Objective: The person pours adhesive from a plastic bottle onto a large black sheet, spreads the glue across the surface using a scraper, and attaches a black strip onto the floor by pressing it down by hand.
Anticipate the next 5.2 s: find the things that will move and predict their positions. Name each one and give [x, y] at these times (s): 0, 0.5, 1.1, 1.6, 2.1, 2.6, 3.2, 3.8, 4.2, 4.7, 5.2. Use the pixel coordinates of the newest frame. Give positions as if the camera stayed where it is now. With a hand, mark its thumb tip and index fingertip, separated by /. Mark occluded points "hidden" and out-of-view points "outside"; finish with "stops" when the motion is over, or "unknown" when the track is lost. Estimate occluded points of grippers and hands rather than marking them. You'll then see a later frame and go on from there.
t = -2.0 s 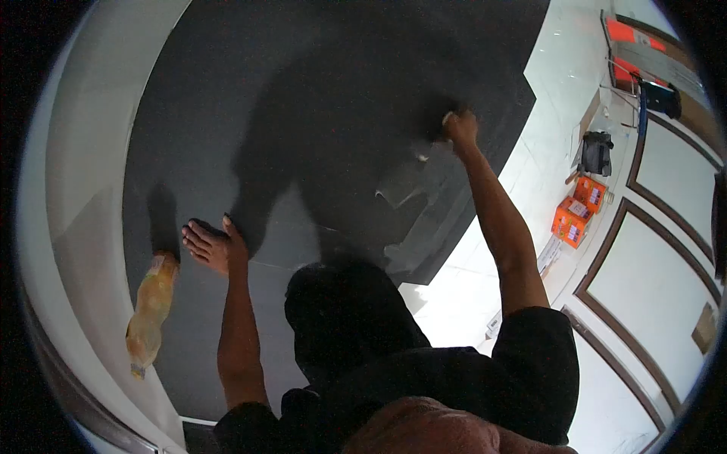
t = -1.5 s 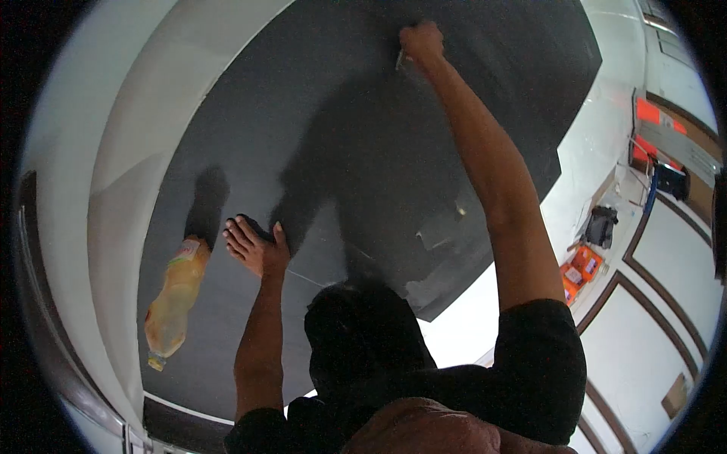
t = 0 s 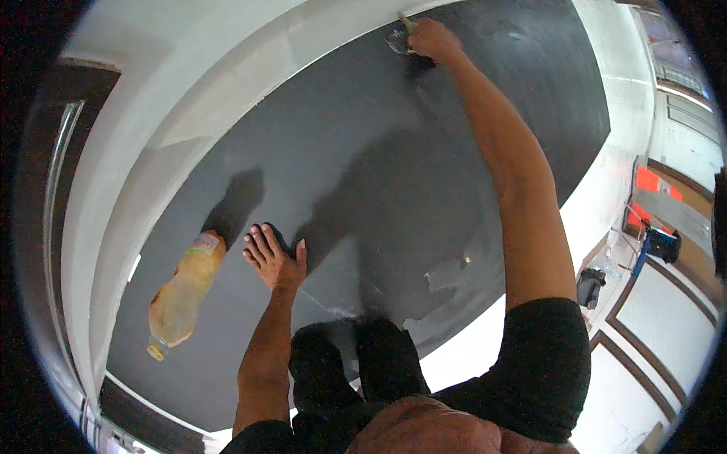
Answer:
wood-patterned flat scraper: [407, 27] [359, 58] [395, 43] [358, 58] [416, 125] [474, 257] [455, 202] [463, 205] [463, 159] [465, 264] [383, 242]
right hand: [412, 37]/[415, 32] [379, 68]/[371, 54] [416, 56]/[392, 34] [386, 64]/[361, 50] [438, 128]/[420, 115] [479, 263]/[476, 249] [460, 186]/[462, 191] [469, 209]/[460, 195] [471, 163]/[473, 152] [469, 270]/[466, 256] [369, 256]/[379, 243]

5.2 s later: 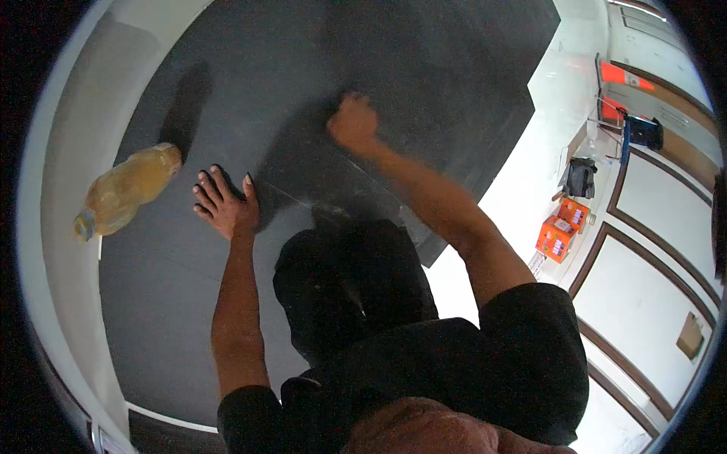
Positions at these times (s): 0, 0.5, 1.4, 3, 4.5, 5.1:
plastic bottle of yellow adhesive: [128, 188] [128, 188] [143, 198] [263, 384] stops
wood-patterned flat scraper: [346, 104] [374, 105] [459, 260] hidden [295, 323] [342, 296]
left hand: [246, 177]/[213, 166] [243, 177]/[210, 167] [179, 209]/[141, 204] unknown
right hand: [335, 123]/[343, 109] [375, 117]/[381, 110] [468, 260]/[465, 255] unknown

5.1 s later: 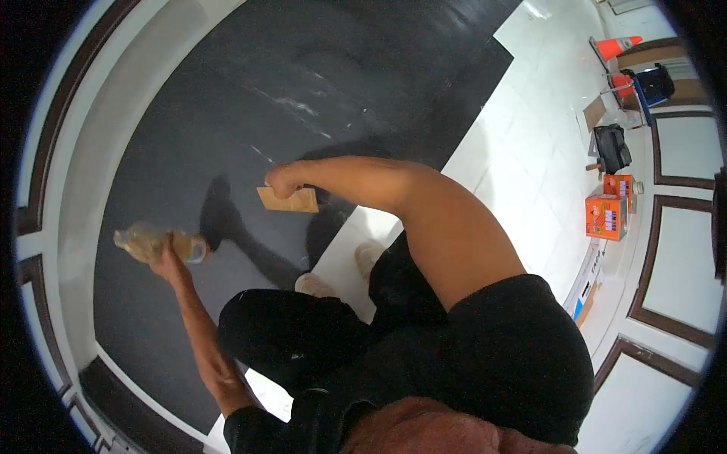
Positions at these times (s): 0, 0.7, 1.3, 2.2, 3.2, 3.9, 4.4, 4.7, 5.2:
plastic bottle of yellow adhesive: [160, 245] [179, 152] [253, 94] [426, 5] outside [303, 73] [214, 107] [209, 103] [167, 170]
wood-patterned flat scraper: [289, 200] [277, 209] [277, 209] [277, 209] [277, 209] [277, 209] [277, 209] [272, 208] [314, 188]
left hand: [169, 230]/[153, 232] [192, 138]/[176, 136] [254, 126]/[242, 112] [250, 181]/[240, 175] [250, 180]/[240, 175] [336, 42]/[307, 41] [238, 114]/[223, 84] [219, 121]/[207, 83] [185, 178]/[155, 168]
right hand: [282, 190]/[276, 189] [253, 131]/[257, 124] [295, 132]/[275, 70] [476, 8]/outside [458, 10]/outside [300, 81]/[292, 71] [294, 199]/[282, 182] [291, 203]/[283, 186] [335, 176]/[322, 174]

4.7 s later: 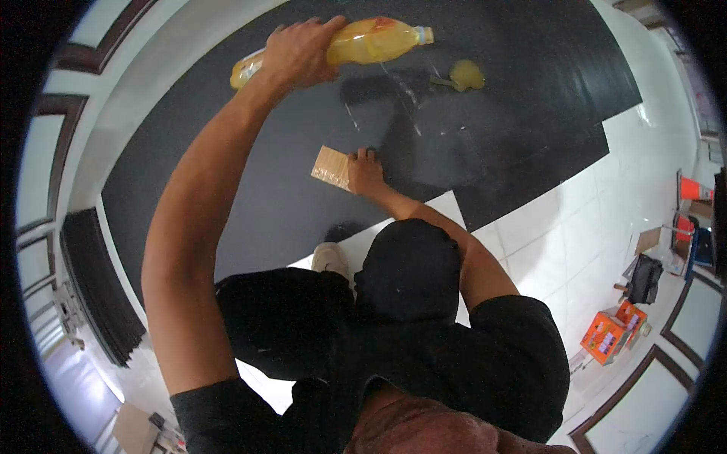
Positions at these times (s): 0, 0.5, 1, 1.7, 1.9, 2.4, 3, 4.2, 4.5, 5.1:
plastic bottle of yellow adhesive: [335, 48] [258, 85] [155, 213] [166, 240] [161, 251] [168, 250] stops
wood-patterned flat scraper: [336, 169] [387, 175] [499, 133] [484, 118] [472, 100] [481, 116] [522, 190] [502, 99] [489, 77] [499, 69]
left hand: [337, 70]/[343, 28] [273, 102]/[248, 77] [161, 201]/[145, 214] [174, 228]/[166, 233] [182, 231]/[170, 238] [321, 122]/[291, 81] [324, 110]/[288, 75] [345, 44]/[316, 25] [375, 7]/outside unknown
right hand: [355, 174]/[356, 155] [410, 175]/[399, 166] [511, 140]/[503, 136] [501, 118]/[495, 119] [488, 98]/[486, 99] [493, 120]/[491, 118] [524, 194]/[524, 195] [504, 110]/[500, 99] [497, 87]/[500, 85] [508, 81]/[508, 86]

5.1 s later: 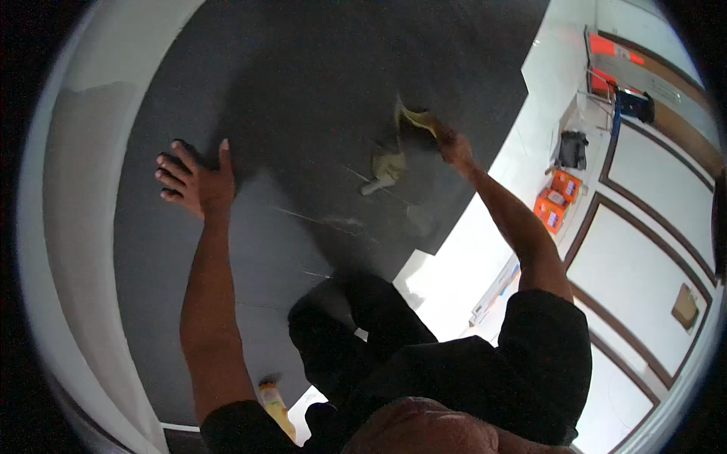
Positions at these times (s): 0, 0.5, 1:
wood-patterned flat scraper: [425, 123] [335, 14] outside
right hand: [441, 142]/[439, 139] [326, 1]/outside outside

